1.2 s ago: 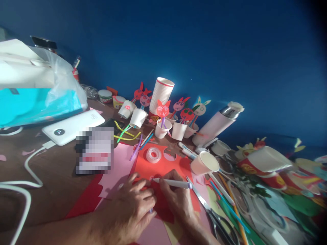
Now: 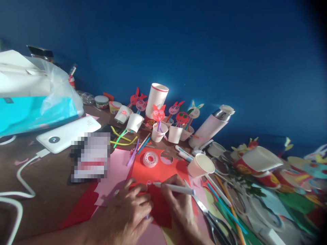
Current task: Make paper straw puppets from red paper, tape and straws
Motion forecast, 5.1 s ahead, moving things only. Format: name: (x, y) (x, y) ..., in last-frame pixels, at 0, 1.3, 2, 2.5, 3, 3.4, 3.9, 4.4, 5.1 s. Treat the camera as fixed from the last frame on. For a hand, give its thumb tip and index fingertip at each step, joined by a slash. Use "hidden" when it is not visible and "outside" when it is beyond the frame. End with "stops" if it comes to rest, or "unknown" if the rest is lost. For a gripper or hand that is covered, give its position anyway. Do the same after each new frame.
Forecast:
white marker pen: hidden (187, 181) (171, 199) (177, 191) (175, 186) stops

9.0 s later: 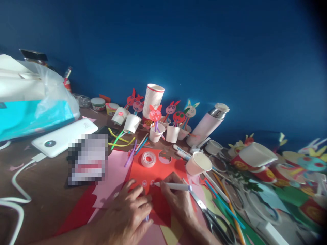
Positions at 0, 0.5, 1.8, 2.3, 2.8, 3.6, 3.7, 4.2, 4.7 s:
white marker pen: (173, 186) (173, 186) (172, 186) (172, 186) (172, 187) (173, 187) (173, 187) (186, 182) hidden

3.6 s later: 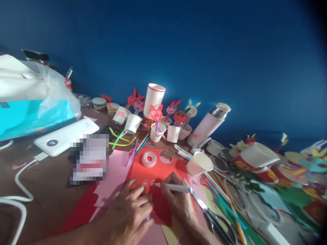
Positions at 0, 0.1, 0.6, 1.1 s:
white marker pen: (174, 187) (174, 187) (186, 182) hidden
right hand: (163, 184)/(167, 191) (163, 184)/(167, 192) (174, 174)/(173, 177) unknown

